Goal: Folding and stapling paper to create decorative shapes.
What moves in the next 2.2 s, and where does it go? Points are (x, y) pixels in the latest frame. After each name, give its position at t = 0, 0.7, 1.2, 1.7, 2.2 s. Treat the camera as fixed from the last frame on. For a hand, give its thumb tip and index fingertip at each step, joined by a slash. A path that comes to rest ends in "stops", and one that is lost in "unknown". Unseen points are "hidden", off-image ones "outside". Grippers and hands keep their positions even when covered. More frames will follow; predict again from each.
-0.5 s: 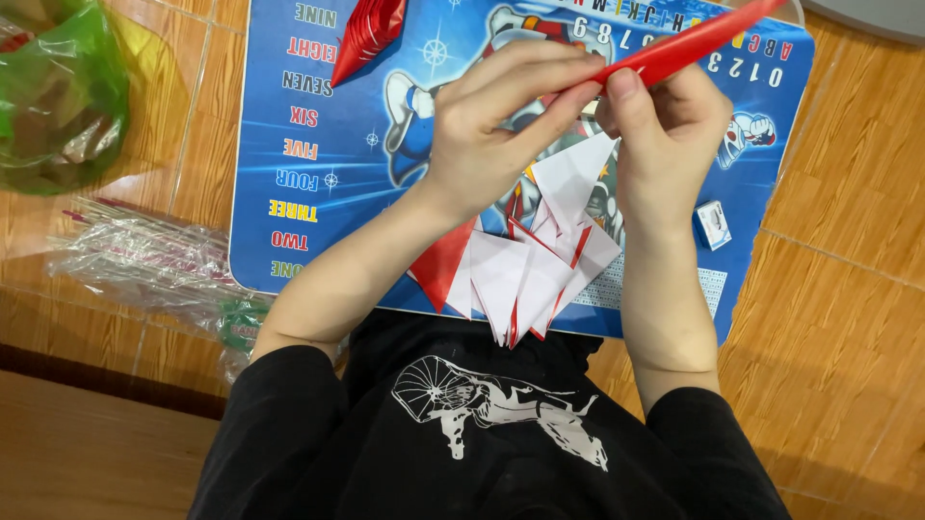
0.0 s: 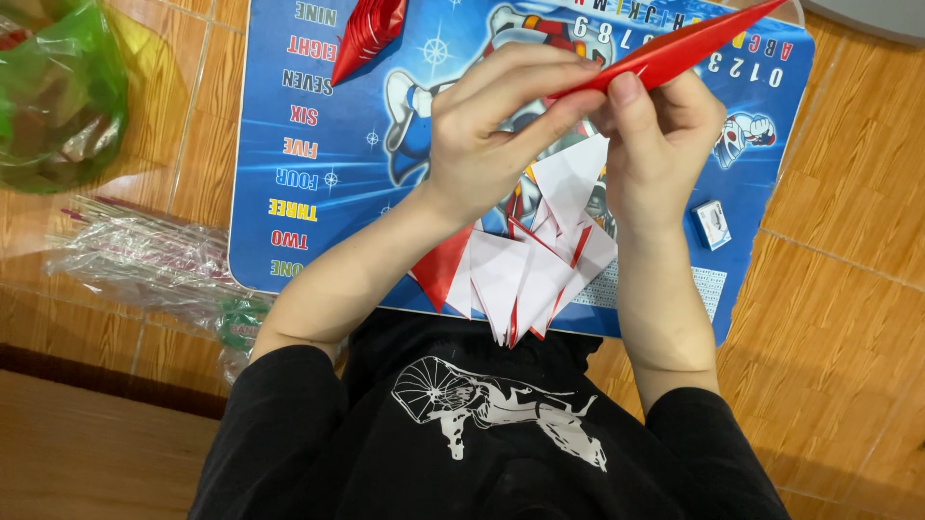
red folded paper piece: (665, 58) (676, 57) (658, 54) (650, 57) (577, 33)
left hand: (587, 99)/(584, 66) (585, 99)/(595, 63) (570, 75)/(582, 50) (568, 73)/(578, 51) (535, 34)/(542, 25)
right hand: (627, 79)/(617, 76) (637, 74)/(615, 90) (651, 67)/(616, 79) (650, 67)/(620, 74) (681, 157)/(693, 130)

